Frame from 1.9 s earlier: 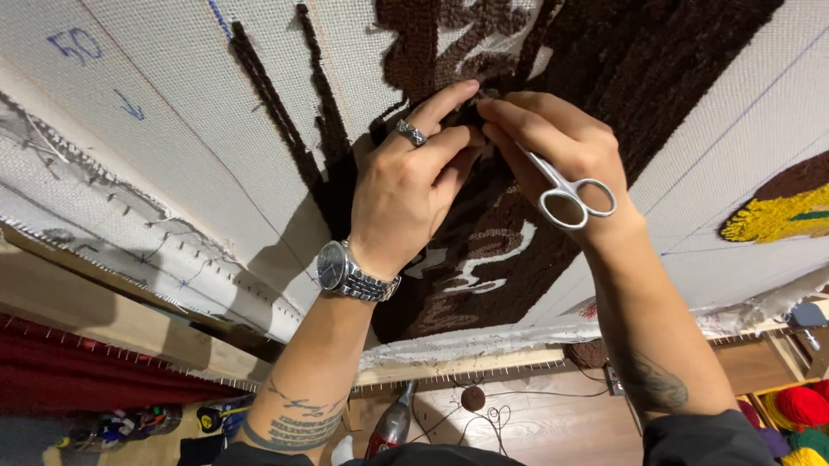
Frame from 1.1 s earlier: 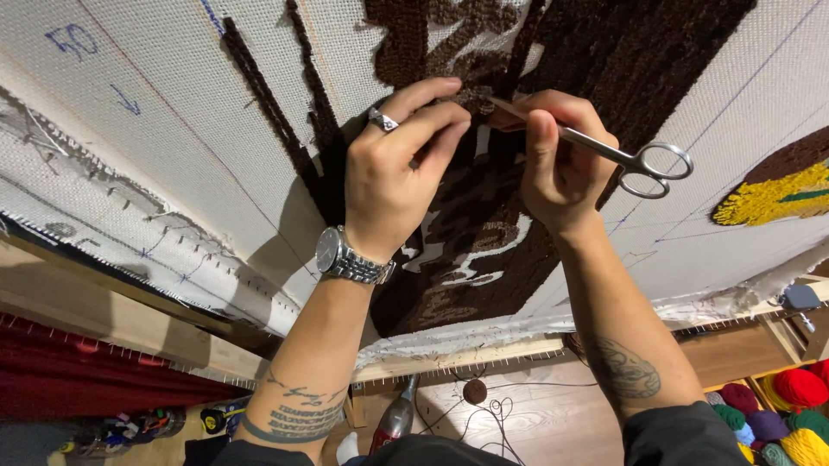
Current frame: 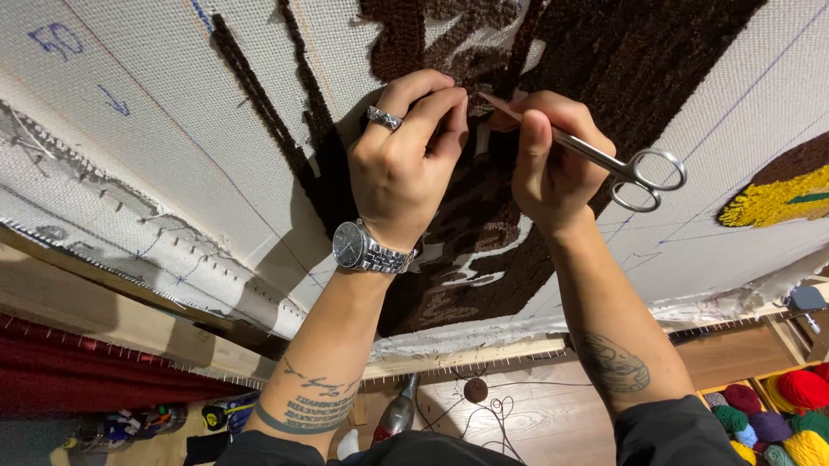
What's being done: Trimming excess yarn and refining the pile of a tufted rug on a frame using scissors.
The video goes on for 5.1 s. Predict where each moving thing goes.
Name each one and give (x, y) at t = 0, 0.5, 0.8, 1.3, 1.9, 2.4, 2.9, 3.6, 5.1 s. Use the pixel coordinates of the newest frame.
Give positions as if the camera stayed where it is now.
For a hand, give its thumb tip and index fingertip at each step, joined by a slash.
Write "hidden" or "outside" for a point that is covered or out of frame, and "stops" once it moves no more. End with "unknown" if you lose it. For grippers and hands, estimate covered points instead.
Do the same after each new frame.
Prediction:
small silver scissors: (587, 150) (571, 149) (577, 146) (552, 145) (563, 143) (579, 140) (586, 135) (582, 144) (580, 128)
right hand: (530, 116)/(527, 108) (509, 106)/(507, 99) (517, 108)/(510, 100) (491, 103)/(492, 96) (501, 99)/(501, 95) (514, 99)/(509, 94) (528, 101)/(520, 95) (525, 109)/(516, 98) (523, 99)/(515, 88)

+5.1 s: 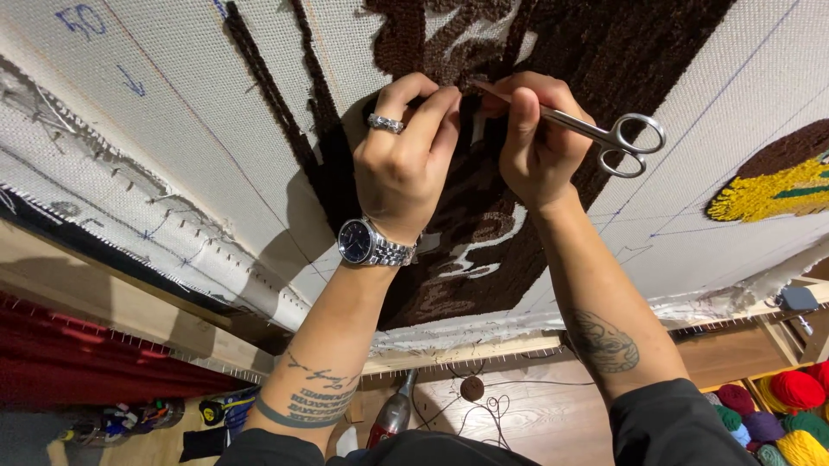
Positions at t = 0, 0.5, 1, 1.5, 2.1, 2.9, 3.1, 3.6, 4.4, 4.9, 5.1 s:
small silver scissors: (575, 124) (544, 136) (570, 127) (534, 144) (559, 130) (581, 116) (571, 118) (572, 126) (583, 126) (566, 130) (577, 127)
right hand: (519, 96)/(511, 86) (489, 89)/(488, 86) (510, 96)/(501, 87) (480, 97)/(479, 90) (502, 96)/(496, 90) (524, 90)/(509, 84) (513, 86)/(501, 81) (512, 89)/(503, 85) (528, 100)/(515, 88) (511, 94)/(501, 88) (521, 97)/(508, 88)

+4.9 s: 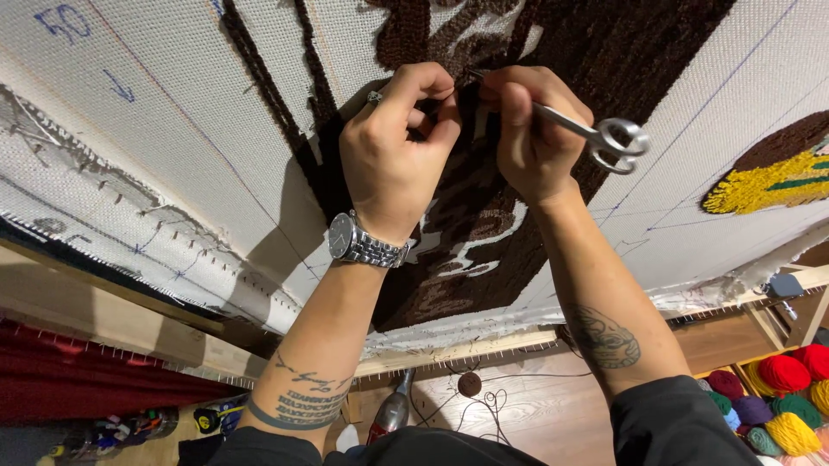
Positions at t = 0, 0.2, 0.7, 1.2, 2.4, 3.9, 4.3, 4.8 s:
small silver scissors: (567, 123) (579, 119) (584, 117) (550, 125) (567, 130) (551, 127) (623, 89) (568, 139)
left hand: (450, 105)/(445, 83) (451, 105)/(448, 85) (450, 108)/(464, 61) (452, 113)/(465, 45) (455, 100)/(466, 50) (454, 102)/(468, 49) (457, 120)/(465, 57) (443, 89)/(471, 45)
right hand: (510, 85)/(499, 79) (521, 89)/(506, 79) (524, 86)/(510, 77) (487, 77)/(490, 73) (508, 89)/(500, 82) (494, 83)/(490, 78) (575, 65)/(538, 68) (510, 102)/(504, 97)

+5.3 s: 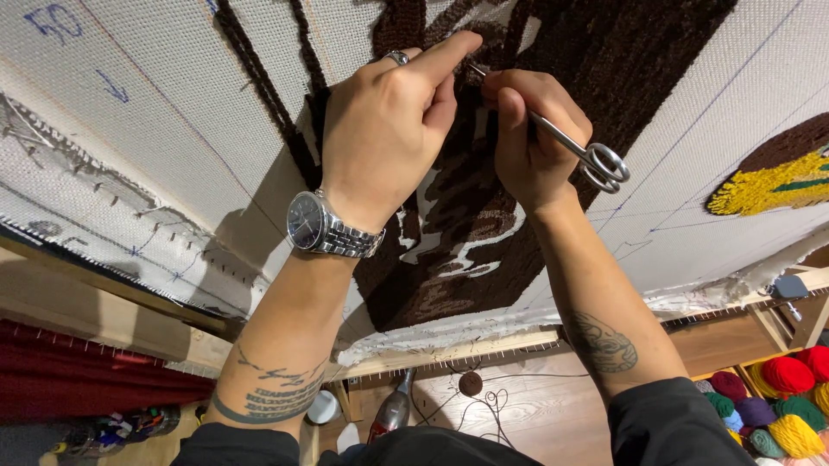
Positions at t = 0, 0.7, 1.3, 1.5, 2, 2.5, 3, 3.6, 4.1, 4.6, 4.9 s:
small silver scissors: (560, 136) (551, 138) (556, 125) (575, 133) (564, 139) (566, 139) (557, 132) (568, 134) (573, 140) (544, 140) (578, 147)
left hand: (448, 79)/(474, 33) (446, 85)/(471, 34) (447, 84)/(471, 36) (453, 82)/(470, 35) (457, 75)/(466, 37) (458, 72)/(465, 37) (460, 67)/(470, 35) (462, 66)/(468, 34) (463, 74)/(473, 34) (458, 65)/(465, 32) (461, 71)/(467, 35)
right hand: (504, 88)/(497, 83) (498, 92)/(494, 84) (496, 82)/(491, 80) (511, 92)/(505, 88) (504, 97)/(498, 89) (508, 96)/(501, 88) (499, 84)/(496, 79) (510, 91)/(503, 82) (511, 95)/(508, 82) (484, 81)/(484, 74) (522, 104)/(515, 92)

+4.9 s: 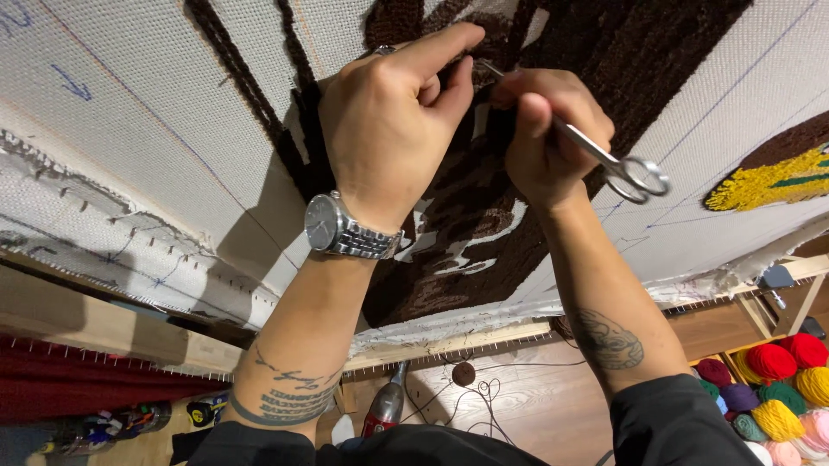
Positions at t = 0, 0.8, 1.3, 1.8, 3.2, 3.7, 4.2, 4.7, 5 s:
small silver scissors: (586, 144) (599, 129) (588, 130) (566, 143) (631, 111) (622, 130) (583, 130) (589, 135) (568, 135)
left hand: (467, 65)/(474, 27) (458, 102)/(485, 28) (462, 88)/(488, 16) (463, 89)/(488, 20) (476, 82)/(483, 50) (469, 79)/(472, 75) (471, 76)/(468, 70) (470, 77)/(471, 71) (470, 78)/(473, 57)
right hand: (529, 100)/(521, 86) (542, 86)/(529, 79) (526, 79)/(518, 71) (508, 83)/(507, 73) (575, 81)/(546, 77) (568, 97)/(543, 84) (519, 81)/(510, 77) (527, 87)/(520, 83) (505, 80)/(504, 70)

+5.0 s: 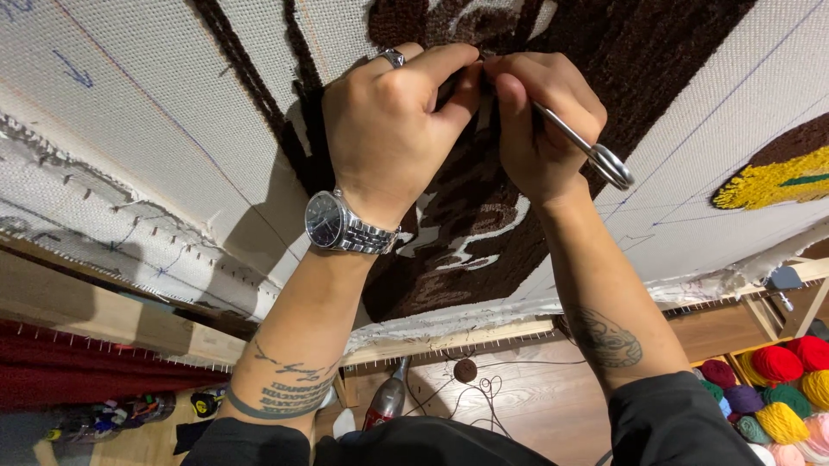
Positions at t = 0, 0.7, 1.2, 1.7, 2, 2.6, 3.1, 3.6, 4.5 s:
small silver scissors: (567, 131) (568, 122) (592, 127) (566, 123) (591, 127) (570, 126) (583, 126) (565, 117) (597, 120)
left hand: (469, 74)/(472, 52) (467, 68)/(472, 35) (476, 62)/(476, 31) (465, 74)/(475, 27) stops
right hand: (503, 75)/(503, 65) (504, 67)/(502, 64) (529, 77)/(518, 71) (508, 69)/(504, 62) (528, 82)/(521, 71) (508, 71)/(502, 61) (519, 74)/(512, 69) (506, 66)/(502, 59) (533, 76)/(519, 69)

